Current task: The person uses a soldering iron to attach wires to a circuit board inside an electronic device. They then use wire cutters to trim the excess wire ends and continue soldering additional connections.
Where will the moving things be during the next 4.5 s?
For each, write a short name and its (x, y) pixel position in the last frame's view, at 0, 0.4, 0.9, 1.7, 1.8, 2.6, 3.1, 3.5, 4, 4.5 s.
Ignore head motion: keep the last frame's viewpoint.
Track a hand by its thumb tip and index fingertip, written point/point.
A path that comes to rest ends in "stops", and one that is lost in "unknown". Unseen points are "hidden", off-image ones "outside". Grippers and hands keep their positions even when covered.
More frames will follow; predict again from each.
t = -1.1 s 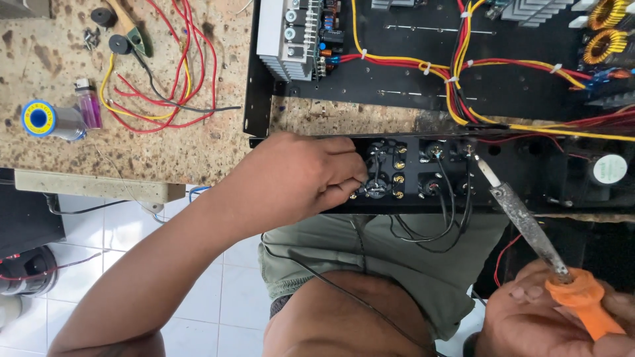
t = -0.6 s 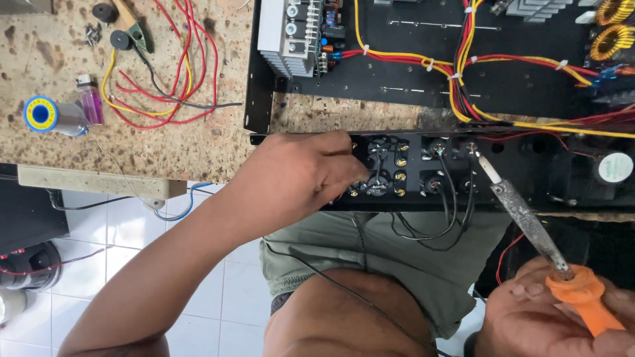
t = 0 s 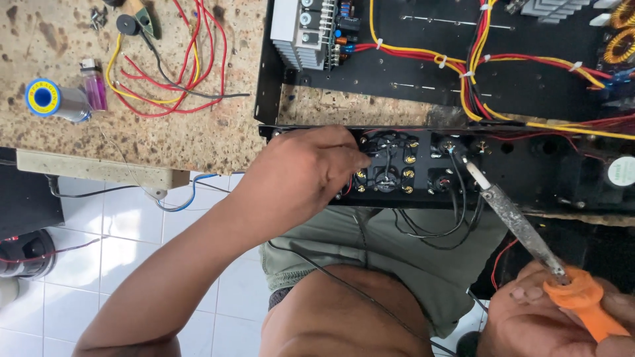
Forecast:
orange-handled soldering iron: (556, 271) (549, 259) (568, 250) (518, 210) (511, 207) (498, 200) (498, 200) (501, 199) (499, 197) (504, 189)
left hand: (348, 164)/(370, 165) (338, 168)/(362, 171) (347, 166)/(361, 174) (344, 164)/(354, 166) (344, 165)/(355, 167) (344, 163)/(356, 168) (347, 167)/(350, 175) (342, 167)/(341, 178) stops
right hand: (609, 353)/(571, 291) (576, 243)/(606, 265) (575, 242)/(574, 265) (614, 235)/(559, 207) (599, 226)/(546, 203) (574, 200)/(524, 202) (574, 201)/(528, 195) (578, 198)/(532, 192) (573, 194)/(529, 191) (575, 178)/(545, 178)

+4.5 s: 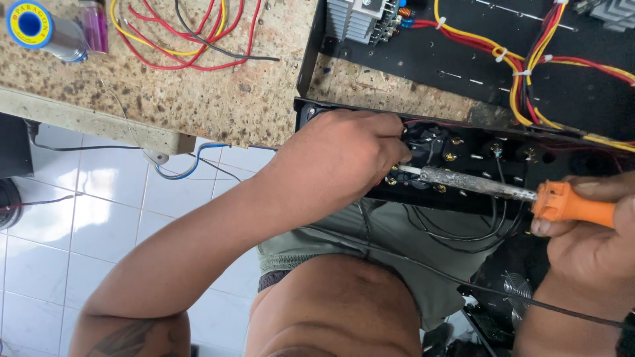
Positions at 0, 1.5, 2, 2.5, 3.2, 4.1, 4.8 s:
orange-handled soldering iron: (539, 198) (612, 216) (619, 210) outside outside outside outside
left hand: (387, 156)/(380, 171) (394, 155)/(385, 167) (392, 154)/(392, 161) (384, 157)/(398, 144) (435, 287)/(445, 234) outside (380, 174)/(372, 156)
right hand: (622, 198)/(583, 193) outside/(606, 250) outside/(616, 256) outside/(614, 241) outside outside/(321, 307) (589, 238)/(575, 206)

